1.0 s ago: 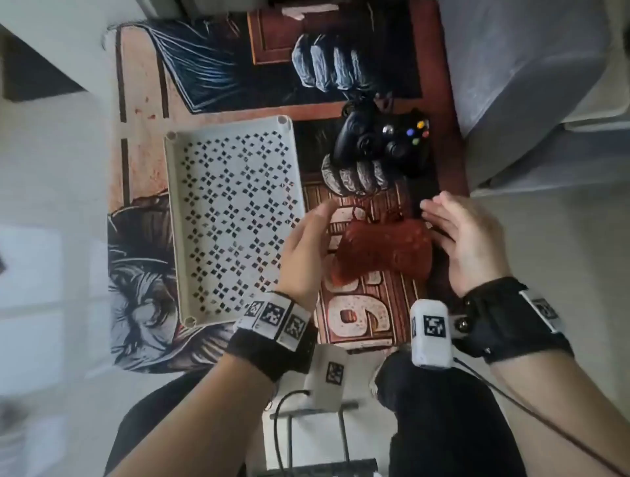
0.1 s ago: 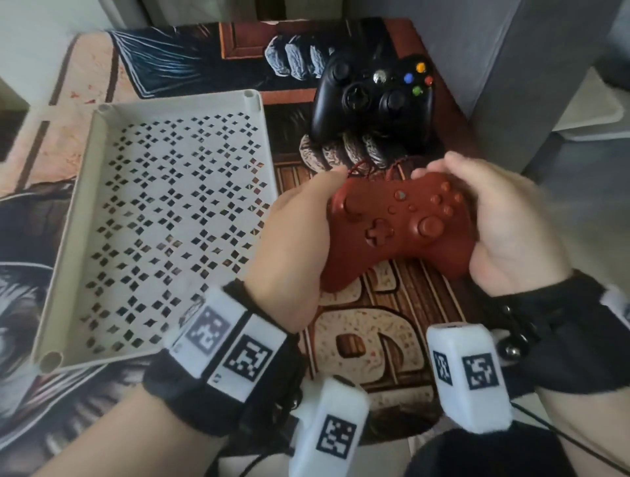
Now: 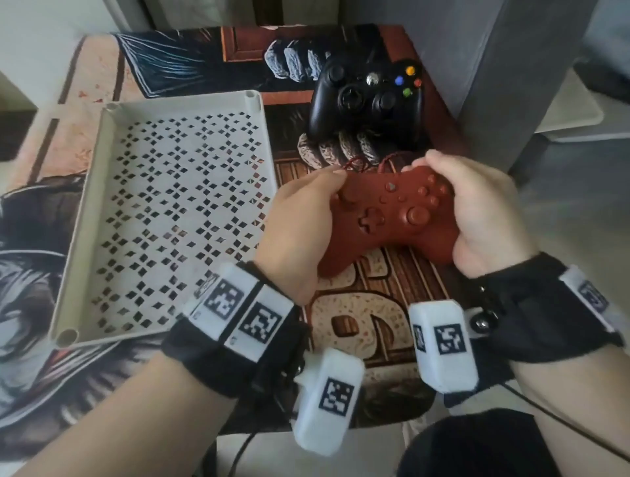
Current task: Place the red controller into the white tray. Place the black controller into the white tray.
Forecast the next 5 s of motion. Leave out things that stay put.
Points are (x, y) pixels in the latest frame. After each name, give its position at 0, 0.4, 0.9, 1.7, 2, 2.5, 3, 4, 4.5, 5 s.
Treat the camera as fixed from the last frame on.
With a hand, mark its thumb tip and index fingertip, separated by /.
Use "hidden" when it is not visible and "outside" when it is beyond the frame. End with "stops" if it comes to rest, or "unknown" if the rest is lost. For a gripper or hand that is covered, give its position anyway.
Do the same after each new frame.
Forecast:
red game controller: (390, 214) (396, 223) (378, 212) (142, 227) (149, 226) (156, 228) (144, 218) stops
left hand: (342, 176)/(355, 176) (336, 174)/(362, 183) (303, 149)/(327, 145) (75, 176)/(99, 176) (79, 176)/(114, 171) (57, 165)/(105, 165) (26, 106)/(45, 99) outside/(303, 53) (300, 17)/(317, 79) outside/(319, 85)
right hand: (418, 152)/(406, 165) (418, 159)/(407, 172) (408, 132)/(400, 151) (178, 149)/(178, 178) (193, 156)/(188, 190) (196, 160)/(186, 174) (229, 142)/(220, 145) (435, 41)/(433, 54) (435, 23)/(408, 75) (453, 29)/(424, 79)

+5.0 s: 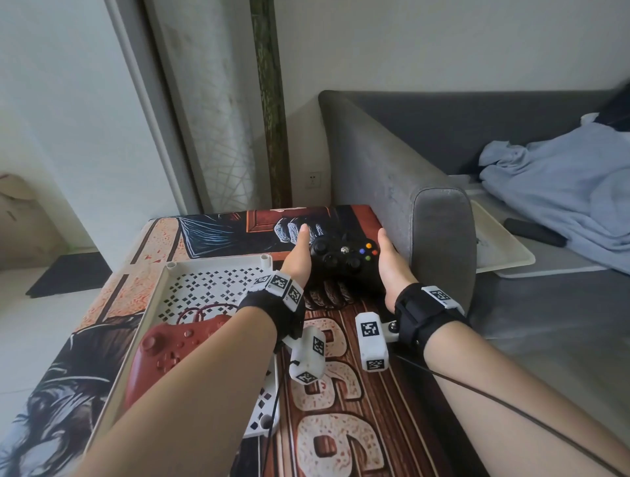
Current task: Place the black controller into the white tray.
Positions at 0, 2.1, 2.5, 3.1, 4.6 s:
black game controller: (344, 258) (204, 260) (219, 269) (204, 279) (204, 279)
right hand: (383, 227)/(376, 247) (234, 211)/(238, 242) (234, 219)/(237, 250) (249, 230)/(240, 254) (325, 255)/(323, 276)

